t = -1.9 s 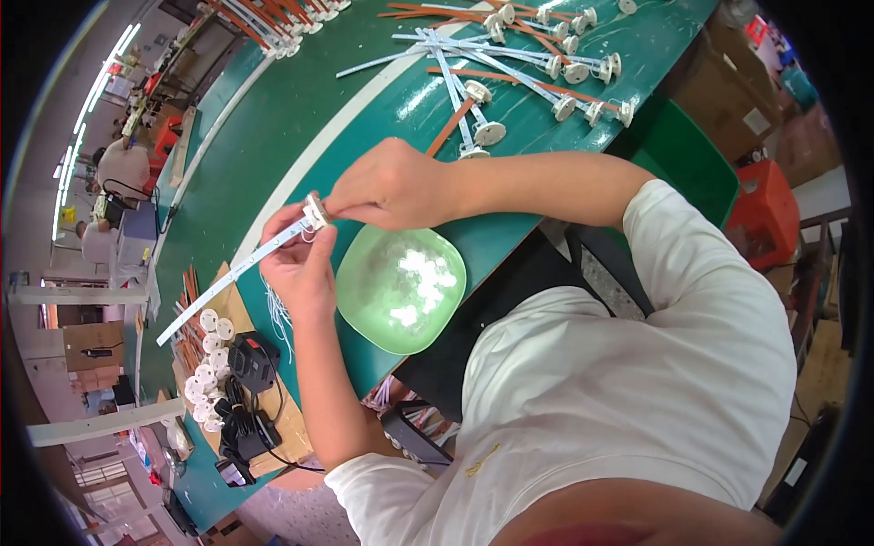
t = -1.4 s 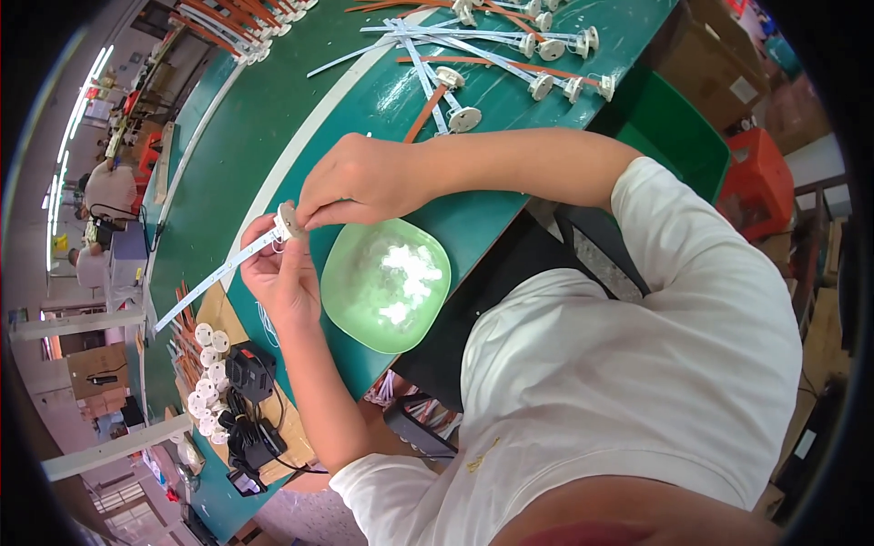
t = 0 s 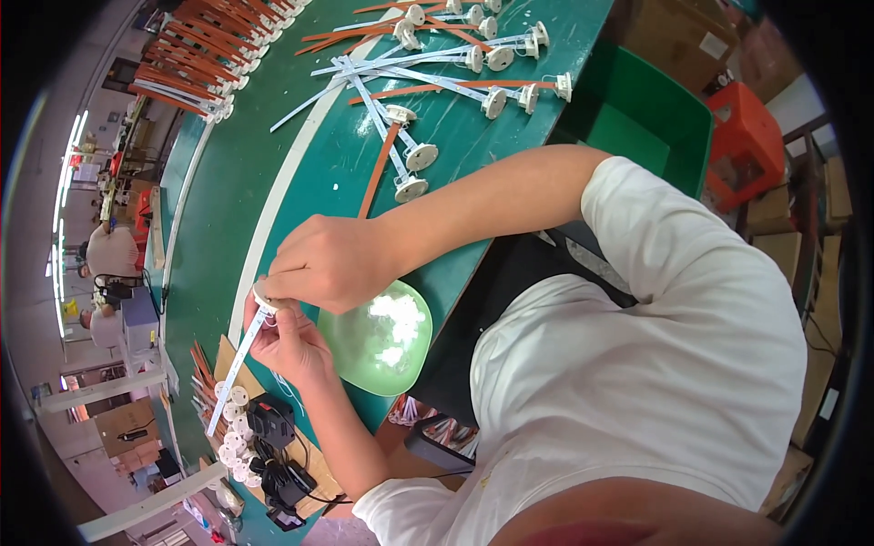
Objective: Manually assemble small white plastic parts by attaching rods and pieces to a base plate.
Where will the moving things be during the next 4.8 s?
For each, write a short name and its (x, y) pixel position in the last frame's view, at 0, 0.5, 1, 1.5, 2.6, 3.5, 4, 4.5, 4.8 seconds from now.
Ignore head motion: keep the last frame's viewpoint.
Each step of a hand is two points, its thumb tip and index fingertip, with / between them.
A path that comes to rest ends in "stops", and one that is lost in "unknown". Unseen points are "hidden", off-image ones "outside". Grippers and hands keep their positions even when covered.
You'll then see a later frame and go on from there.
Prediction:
LED strip with round white base: (244, 348) (241, 339) (240, 343) (241, 343) (161, 446) hidden hidden hidden hidden
LED strip with round white base: (380, 167) (380, 167) (380, 167) (380, 167) (380, 167) (361, 211) (269, 174) (203, 273) (233, 258)
left hand: (278, 306)/(252, 285) (270, 304)/(246, 280) (269, 308)/(246, 280) (276, 303)/(249, 278) (194, 445)/(198, 453) (239, 282)/(257, 271) (238, 292)/(240, 274) (255, 301)/(268, 269) (279, 300)/(294, 275)
right hand: (295, 298)/(276, 296) (286, 283)/(275, 283) (284, 283)/(273, 282) (287, 287)/(276, 287) (286, 271)/(269, 261) (374, 167)/(368, 169) (225, 170)/(239, 170) (255, 280)/(229, 265) (300, 273)/(281, 280)

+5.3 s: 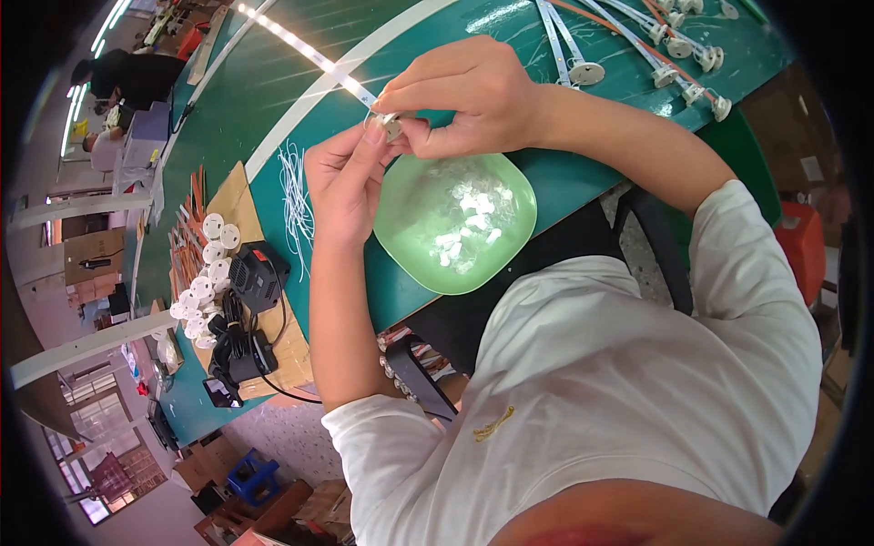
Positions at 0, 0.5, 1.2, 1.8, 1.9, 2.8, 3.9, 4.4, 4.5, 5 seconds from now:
LED strip with round white base: (325, 64) (355, 84) hidden hidden hidden (282, 163) (290, 177) (291, 178) (296, 177) (303, 182)
left hand: (371, 129)/(400, 114) (351, 124)/(383, 110) (360, 101)/(354, 89) (355, 104)/(352, 89) (357, 105)/(352, 90) (337, 141)/(322, 98) (287, 165)/(293, 116) (300, 179)/(315, 106) (299, 190)/(331, 104) (339, 176)/(334, 93)
right hand: (411, 114)/(385, 107) (399, 112)/(386, 100) (471, 246)/(459, 231) (431, 195)/(431, 190) (431, 193)/(431, 189) (397, 140)/(403, 134) (399, 184)/(401, 177) (403, 181)/(399, 175) (403, 182)/(398, 178) (415, 123)/(408, 113)

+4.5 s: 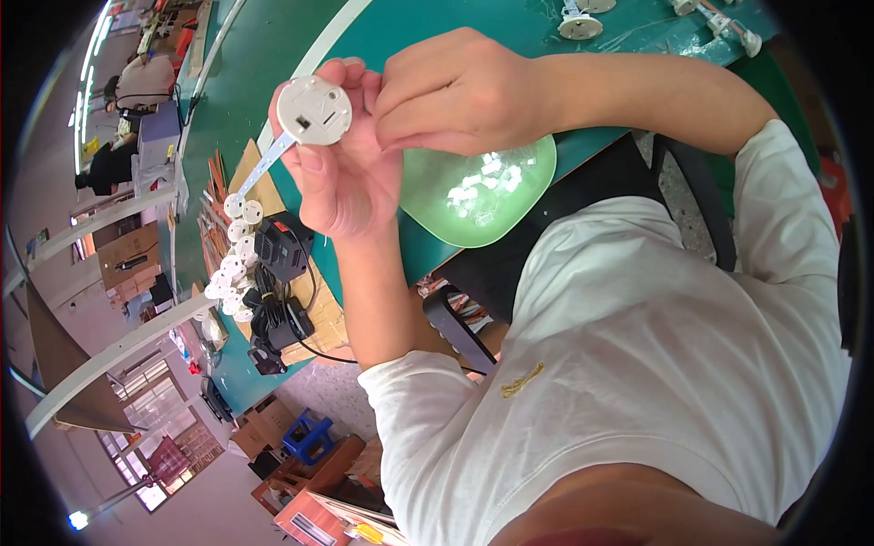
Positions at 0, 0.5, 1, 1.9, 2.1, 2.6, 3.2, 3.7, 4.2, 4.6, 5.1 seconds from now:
LED strip with round white base: (269, 158) (280, 160) (282, 153) (270, 160) (277, 157) (274, 151) (139, 341) (192, 283) (170, 243) hidden hidden
LED strip with round white base: (573, 3) (573, 3) (573, 3) (573, 3) (573, 3) (573, 3) (573, 3) (573, 3) (573, 3) (573, 3) outside
left hand: (286, 166)/(307, 73) (326, 144)/(311, 61) (339, 131)/(323, 61) (344, 107)/(328, 65) (322, 109)/(325, 66) (326, 99)/(331, 59) (178, 257)/(172, 251) (210, 313)/(216, 317) (173, 280)/(181, 284) (297, 56)/(325, 65) (314, 50)/(350, 54)
right hand: (402, 137)/(392, 134) (395, 75)/(382, 66) (411, 93)/(403, 79) (396, 77)/(394, 74) (399, 65)/(390, 60) (377, 76)/(359, 72) (389, 108)/(372, 104) (400, 111)/(361, 106) (401, 133)/(369, 118) (422, 29)/(438, 18) outside

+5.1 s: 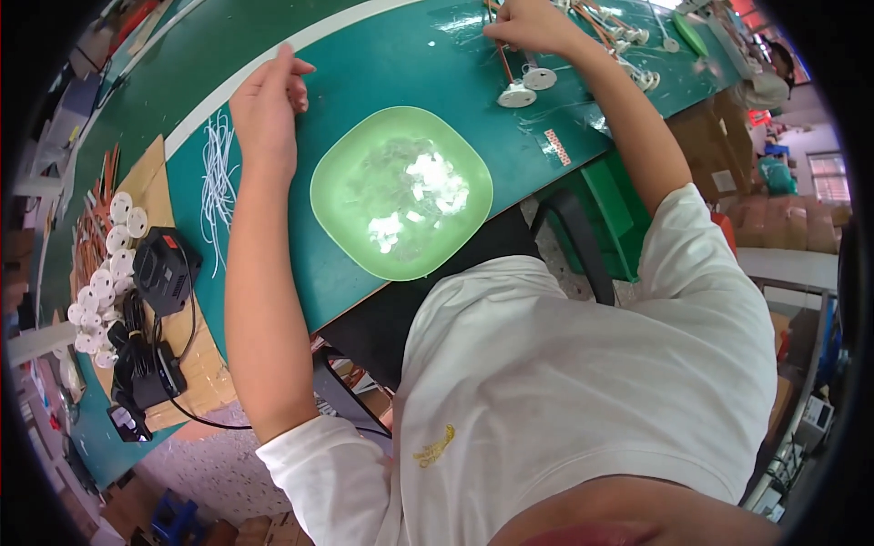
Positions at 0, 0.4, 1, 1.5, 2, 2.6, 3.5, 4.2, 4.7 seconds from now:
LED strip with round white base: (501, 55) (381, 23) outside outside (345, 66) hidden hidden hidden (242, 37)
left hand: (285, 48)/(310, 67) (404, 77)/(370, 66) (311, 43)/(338, 27) (319, 54)/(342, 39) (315, 49)/(337, 31) (297, 33)/(298, 31) (294, 31)/(302, 32) (292, 37)/(301, 34) (249, 69)/(274, 27)
right hand: (491, 33)/(508, 42) outside (350, 26)/(331, 14) (378, 48)/(353, 36) (369, 43)/(351, 36) (401, 233)/(379, 221) (383, 187)/(373, 188) (384, 197)/(376, 190) (359, 106)/(354, 104)

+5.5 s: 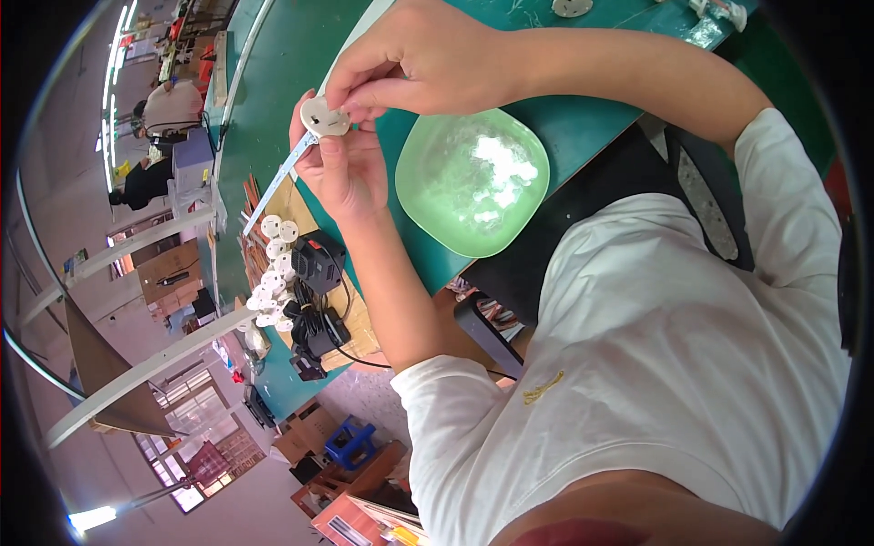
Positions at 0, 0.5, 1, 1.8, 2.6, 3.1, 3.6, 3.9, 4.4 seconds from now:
LED strip with round white base: (283, 173) (290, 175) (283, 164) (300, 180) (187, 298) (245, 271) hidden hidden hidden
left hand: (322, 139)/(310, 90) (339, 131)/(318, 89) (327, 143)/(318, 92) (354, 118)/(322, 88) (212, 281)/(223, 296) (244, 282)/(240, 297) (226, 237)/(222, 252) (323, 98)/(337, 95) (345, 82)/(361, 80)
right hand: (360, 104)/(349, 98) (368, 108)/(358, 103) (382, 98)/(375, 92) (374, 104)/(370, 92) (377, 104)/(379, 88) (388, 97)/(394, 83) (395, 105)/(403, 90) (403, 76)/(411, 61) outside

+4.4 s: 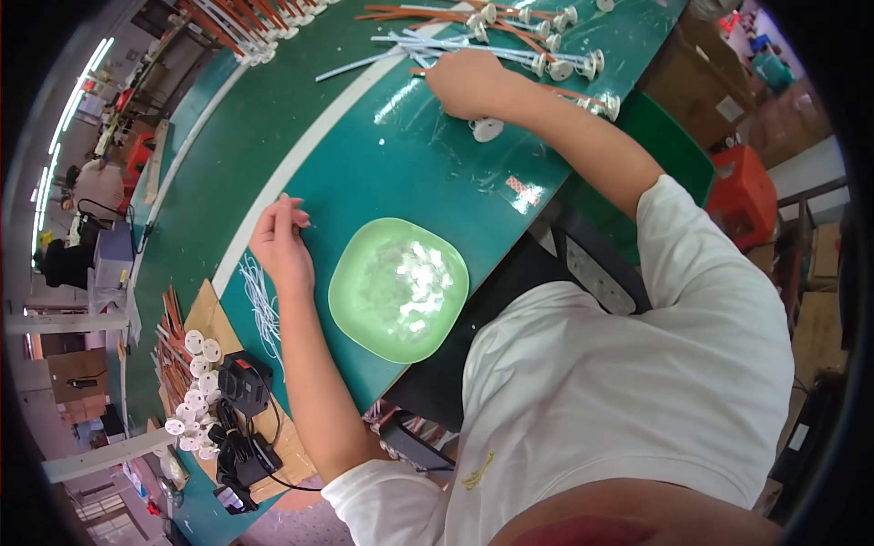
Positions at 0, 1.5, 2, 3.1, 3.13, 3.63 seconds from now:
LED strip with round white base: (425, 63) (251, 179) (242, 186) (212, 271) (212, 271) (215, 264)
left hand: (281, 200)/(294, 200) (291, 212)/(323, 190) (303, 215)/(328, 187) (285, 208)/(272, 193) (287, 208)/(273, 192) (298, 207)/(285, 191)
right hand: (448, 102)/(449, 86) (321, 210)/(305, 201) (334, 198)/(312, 204) (395, 281)/(391, 277) (390, 280)/(387, 276) (388, 282)/(379, 289)

